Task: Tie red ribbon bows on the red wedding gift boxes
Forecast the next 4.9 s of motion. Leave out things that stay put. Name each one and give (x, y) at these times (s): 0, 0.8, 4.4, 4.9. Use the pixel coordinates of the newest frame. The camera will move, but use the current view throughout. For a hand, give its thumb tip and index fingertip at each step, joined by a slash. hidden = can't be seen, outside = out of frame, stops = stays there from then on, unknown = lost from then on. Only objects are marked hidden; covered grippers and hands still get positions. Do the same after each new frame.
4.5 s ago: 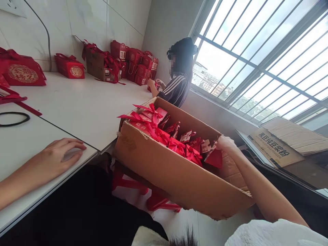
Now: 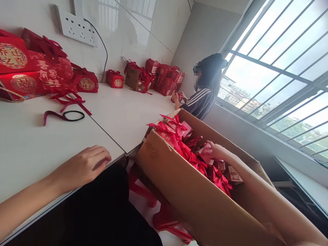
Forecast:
small red pyramid gift box with tag: (206, 152) (198, 144) hidden hidden
left hand: (107, 161)/(108, 163) (107, 160)/(108, 164) (80, 170)/(88, 168) (28, 170)/(41, 165)
right hand: (204, 152)/(206, 142) (202, 146)/(203, 145) (138, 147)/(141, 151) outside

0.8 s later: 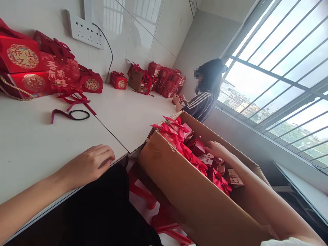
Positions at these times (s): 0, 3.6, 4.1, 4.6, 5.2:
red gift box with gold emblem and bow: (91, 82) (91, 82) (91, 82) (88, 83) (104, 83)
left hand: (111, 159)/(113, 163) (86, 168)/(93, 166) (37, 166)/(49, 162) (28, 164)/(43, 160) (29, 164)/(43, 159)
right hand: (203, 148)/(204, 147) (142, 147)/(145, 150) outside (79, 89)/(84, 85) (88, 78)/(107, 82)

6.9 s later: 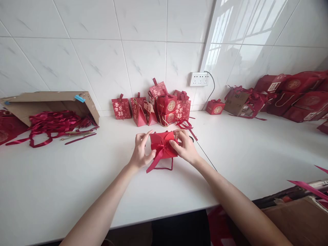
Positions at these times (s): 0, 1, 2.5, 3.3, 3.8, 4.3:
red gift box with gold emblem and bow: (163, 145) (163, 145) (165, 148) (201, 113) (194, 109) (194, 109)
red gift box with white double-happiness label: hidden hidden (156, 122) (156, 122) (152, 124) (150, 131)
red satin ribbon: hidden hidden (155, 117) (155, 117) (152, 117) (151, 123)
left hand: (156, 150)/(153, 131) (153, 142)/(150, 149) (156, 148)/(152, 131) (160, 156)/(165, 147) (160, 154)/(164, 146) (147, 140)/(143, 134)
right hand: (170, 141)/(177, 143) (173, 137)/(179, 145) (172, 145)/(173, 126) (196, 115)/(208, 110) (157, 124)/(168, 113) (154, 135)/(164, 117)

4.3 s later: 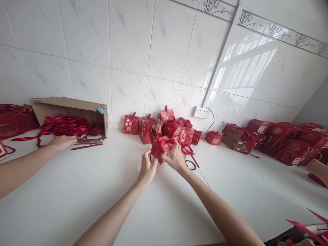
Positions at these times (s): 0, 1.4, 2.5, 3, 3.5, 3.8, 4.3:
red gift box with white double-happiness label: (162, 150) (170, 178) (163, 175) (178, 181) (183, 195) (181, 203) (179, 209)
red satin ribbon: (162, 142) (170, 164) (165, 158) (176, 152) (181, 179) (182, 184) (179, 203)
left hand: (155, 158)/(151, 151) (157, 157)/(153, 161) (140, 145)/(138, 149) (166, 114)/(177, 115) (142, 131)/(142, 132) (176, 184)/(171, 183) (171, 186)/(171, 188)
right hand: (162, 154)/(173, 139) (183, 159)/(185, 168) (199, 155)/(203, 163) (193, 118)/(188, 124) (204, 147)/(202, 158) (181, 177)/(177, 176) (179, 188)/(179, 190)

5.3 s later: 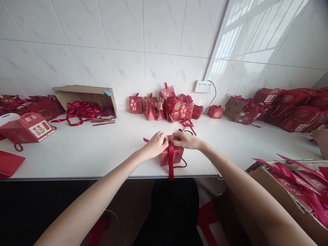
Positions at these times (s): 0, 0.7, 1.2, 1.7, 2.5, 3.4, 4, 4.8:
red gift box with white double-happiness label: (171, 153) (170, 153) (165, 149) (165, 150) (165, 151) (164, 152) stops
red satin ribbon: (171, 148) (172, 143) (165, 130) (162, 130) (164, 132) (167, 121) (171, 104) (171, 103)
left hand: (167, 141)/(167, 144) (166, 139)/(164, 141) (159, 119)/(157, 119) (147, 103)/(150, 108) (129, 109)/(125, 117) (161, 100)/(161, 99) (167, 98)/(168, 97) (172, 92)/(168, 96)
right hand: (173, 144)/(175, 144) (175, 144)/(179, 145) (192, 114)/(190, 119) (191, 111)/(190, 115) (197, 105)/(196, 109) (181, 98)/(180, 103) (176, 97)/(175, 104) (178, 89)/(179, 98)

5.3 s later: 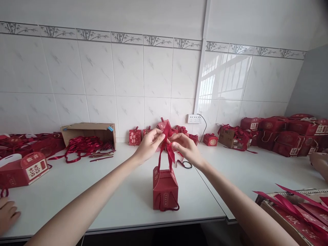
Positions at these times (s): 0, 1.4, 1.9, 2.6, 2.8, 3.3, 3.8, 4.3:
red satin ribbon: (167, 145) (166, 158) (164, 166) (166, 171) stops
left hand: (166, 134)/(165, 137) (163, 138)/(162, 141) (163, 154)/(162, 152) (160, 175)/(154, 180) (159, 172)/(152, 178) (160, 170)/(156, 175) (159, 170)/(150, 175) (150, 158)/(141, 164)
right hand: (171, 144)/(171, 143) (170, 156)/(169, 153) (167, 157)/(169, 161) (194, 155)/(200, 156) (193, 161)/(200, 156) (170, 175)/(179, 179) (180, 174)/(186, 178) (190, 155)/(191, 159)

